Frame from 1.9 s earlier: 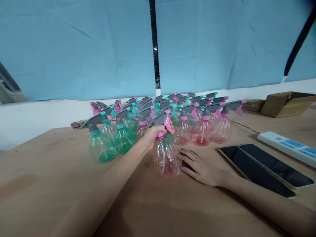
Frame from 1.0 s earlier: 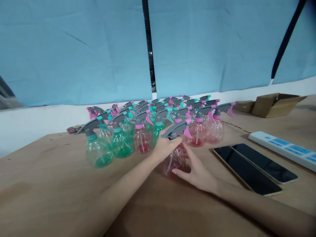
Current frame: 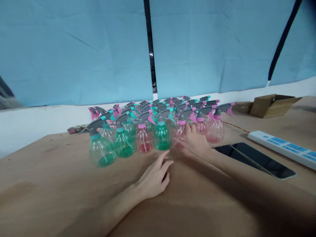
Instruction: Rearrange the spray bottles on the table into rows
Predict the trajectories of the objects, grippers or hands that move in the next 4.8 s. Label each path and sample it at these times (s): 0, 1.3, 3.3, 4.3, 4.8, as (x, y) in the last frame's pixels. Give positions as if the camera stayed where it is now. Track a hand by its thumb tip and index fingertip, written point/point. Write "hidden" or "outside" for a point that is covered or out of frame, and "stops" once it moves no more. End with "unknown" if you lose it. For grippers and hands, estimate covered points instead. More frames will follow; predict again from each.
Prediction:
pink spray bottle with grey head: hidden hidden hidden (165, 141) (163, 153)
right hand: (181, 139)/(185, 124) (174, 174)/(169, 159) unknown

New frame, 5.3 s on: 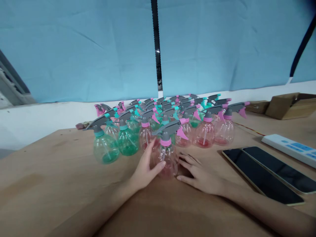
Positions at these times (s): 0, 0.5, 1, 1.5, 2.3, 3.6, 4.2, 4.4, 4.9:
pink spray bottle with grey head: (167, 153) (168, 154) (162, 158) (165, 157) (166, 158) (167, 158) (167, 157) (171, 159) (213, 148)
left hand: (163, 160)/(157, 139) (179, 140)/(182, 127) (165, 138)/(174, 124) (168, 137)/(178, 125) (168, 138)/(177, 129) (170, 138)/(177, 126) (169, 137)/(177, 125) (175, 140)/(181, 129) (175, 165)/(176, 148)
right hand: (178, 179)/(175, 159) (178, 178)/(174, 159) (178, 178)/(174, 159) (179, 178)/(173, 159) (179, 177)/(173, 160) (179, 177)/(173, 161) (183, 171)/(175, 159) (187, 166)/(178, 149) (206, 155)/(210, 136)

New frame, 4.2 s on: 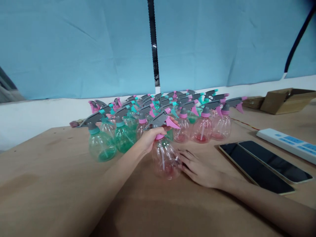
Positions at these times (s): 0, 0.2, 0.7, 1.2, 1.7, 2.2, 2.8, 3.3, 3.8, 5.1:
pink spray bottle with grey head: (165, 153) (169, 154) (210, 143) (206, 129) (203, 125) stops
left hand: (167, 132)/(175, 121) (173, 136)/(179, 125) (173, 161)/(174, 143) (166, 166)/(171, 154) (166, 167)/(170, 154) (168, 173)/(166, 154) unknown
right hand: (181, 167)/(173, 155) (185, 161)/(176, 144) (204, 150)/(208, 132) (202, 130)/(209, 122) (201, 127)/(209, 114) (172, 172)/(167, 156) unknown

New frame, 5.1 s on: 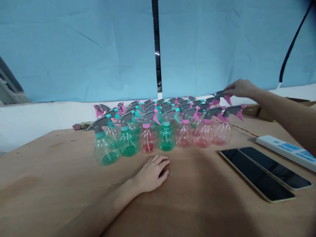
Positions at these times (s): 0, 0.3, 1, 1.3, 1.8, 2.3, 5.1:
pink spray bottle with grey head: hidden (225, 77) (167, 153) (166, 153) (168, 153) (169, 155) (165, 157)
left hand: (168, 172)/(172, 163) (168, 172)/(171, 163) (161, 162)/(158, 143) (162, 161)/(159, 143) (168, 151)/(164, 134) (175, 139)/(183, 131) (167, 139)/(176, 133)

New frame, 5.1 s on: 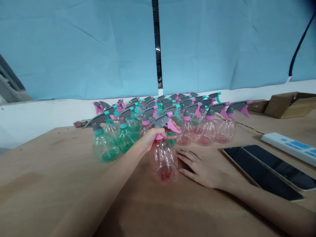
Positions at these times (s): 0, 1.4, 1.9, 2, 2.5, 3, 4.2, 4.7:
pink spray bottle with grey head: (163, 156) (249, 130) (237, 128) (236, 128) (228, 127) stops
left hand: (166, 136)/(175, 130) (167, 171)/(174, 157) (162, 171)/(170, 166) (162, 171)/(169, 166) (162, 172)/(169, 166) (163, 174)/(170, 164) stops
right hand: (180, 171)/(176, 156) (229, 143)/(237, 123) unknown

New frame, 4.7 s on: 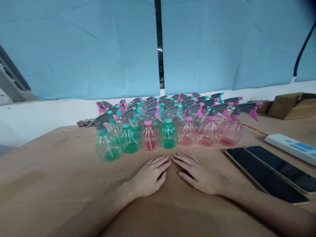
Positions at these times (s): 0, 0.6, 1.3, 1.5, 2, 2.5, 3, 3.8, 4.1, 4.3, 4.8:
pink spray bottle with grey head: (110, 111) (110, 111) (110, 111) (112, 107) (112, 103) (142, 92) (173, 151) (168, 155) (169, 154) (170, 155) (171, 155)
left hand: (165, 173)/(172, 163) (165, 173)/(172, 163) (114, 94)/(118, 92) (116, 105)/(119, 103) (113, 93)/(112, 91) (123, 61)/(117, 49) (179, 127)/(179, 121) (178, 146)/(179, 129) (175, 140)/(184, 130) (173, 137)/(182, 125) (172, 137)/(179, 130)
right hand: (180, 175)/(172, 160) (180, 174)/(172, 160) (180, 174)/(172, 162) (181, 173)/(173, 161) (180, 173)/(173, 161) (181, 168)/(176, 152) (180, 172)/(177, 147) (180, 176)/(174, 153) (180, 177)/(174, 153) (182, 176)/(173, 159) (182, 174)/(173, 159)

